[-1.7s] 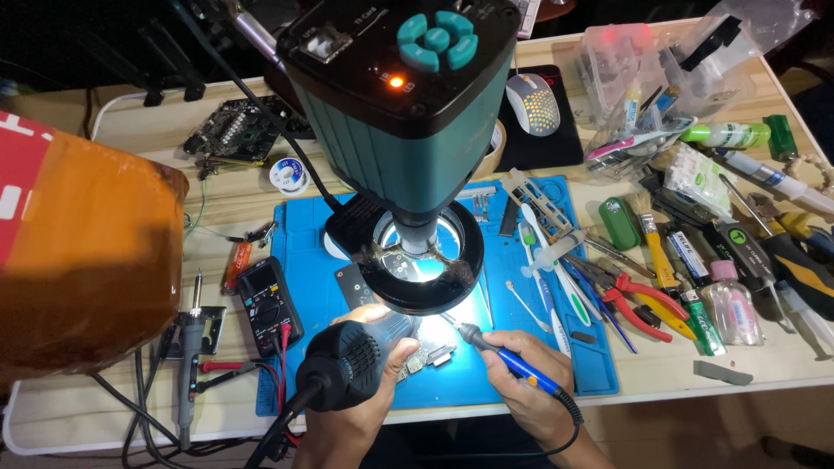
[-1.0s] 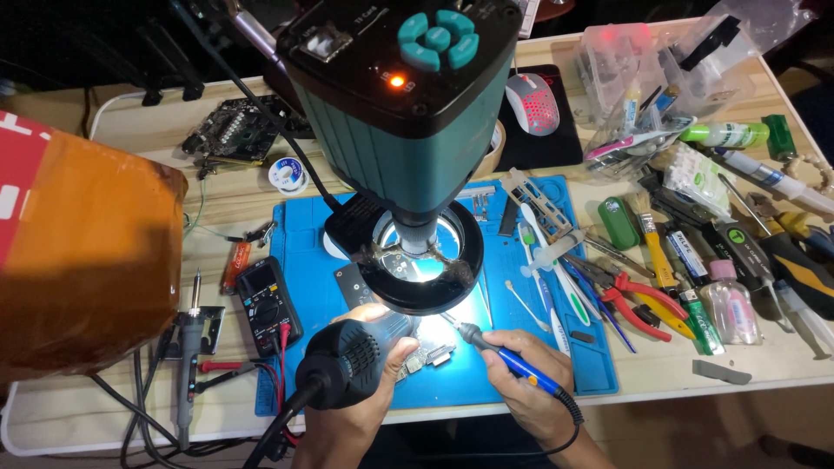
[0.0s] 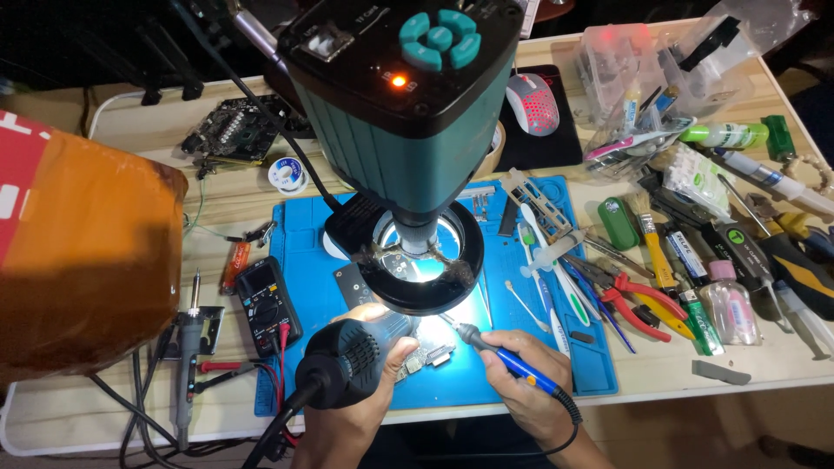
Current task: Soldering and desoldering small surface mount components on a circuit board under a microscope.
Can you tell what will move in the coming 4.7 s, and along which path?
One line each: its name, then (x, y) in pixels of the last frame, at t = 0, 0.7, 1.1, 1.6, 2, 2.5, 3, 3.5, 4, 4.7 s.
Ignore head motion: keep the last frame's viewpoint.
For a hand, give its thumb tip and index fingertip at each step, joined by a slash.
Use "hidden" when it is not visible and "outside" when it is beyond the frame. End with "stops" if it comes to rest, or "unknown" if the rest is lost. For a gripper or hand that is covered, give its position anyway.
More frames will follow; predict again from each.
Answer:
black hot air gun: (352, 357) (348, 360) (347, 363) (335, 389) (331, 392) (301, 435) (303, 426) (304, 423) (315, 405) (329, 379)
blue soldering iron: (506, 357) (514, 361) (601, 420) outside outside (537, 419) (502, 411) (502, 407) (508, 352) (503, 351)
left hand: (413, 345)/(380, 311) (410, 348)/(380, 314) (411, 348)/(381, 310) (416, 358)/(384, 319) (419, 373)/(394, 330) (388, 395)/(354, 358) (383, 388)/(357, 354) (389, 381)/(355, 345) (400, 368)/(364, 329) (397, 353)/(371, 316)
right hand: (486, 352)/(485, 337) (498, 355)/(499, 341) (592, 419)/(590, 393) outside outside (527, 437)/(527, 431) (487, 414)/(475, 401) (484, 416)/(488, 385) (488, 344)/(488, 329) (485, 342)/(480, 329)

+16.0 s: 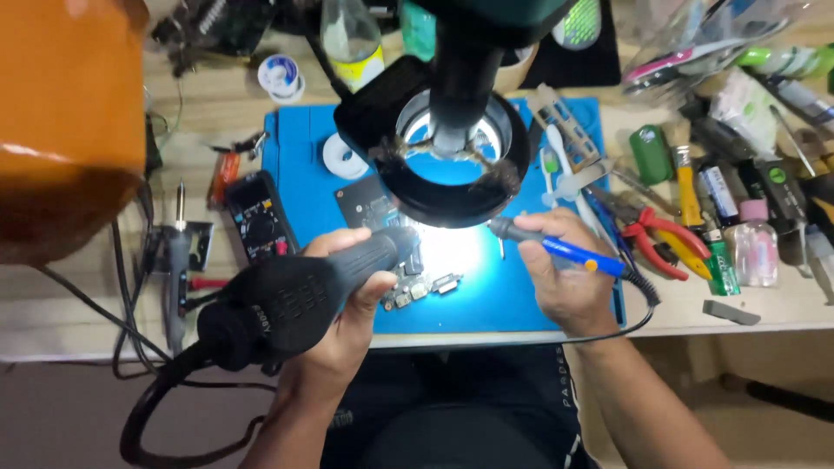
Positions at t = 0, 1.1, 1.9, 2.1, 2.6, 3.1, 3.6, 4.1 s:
black hot air gun: (302, 296) (328, 285) (328, 281) stops
blue soldering iron: (547, 242) (528, 237) stops
left hand: (392, 278)/(365, 235) (404, 269)/(376, 231) stops
right hand: (524, 238)/(520, 223) (503, 229)/(497, 228) stops

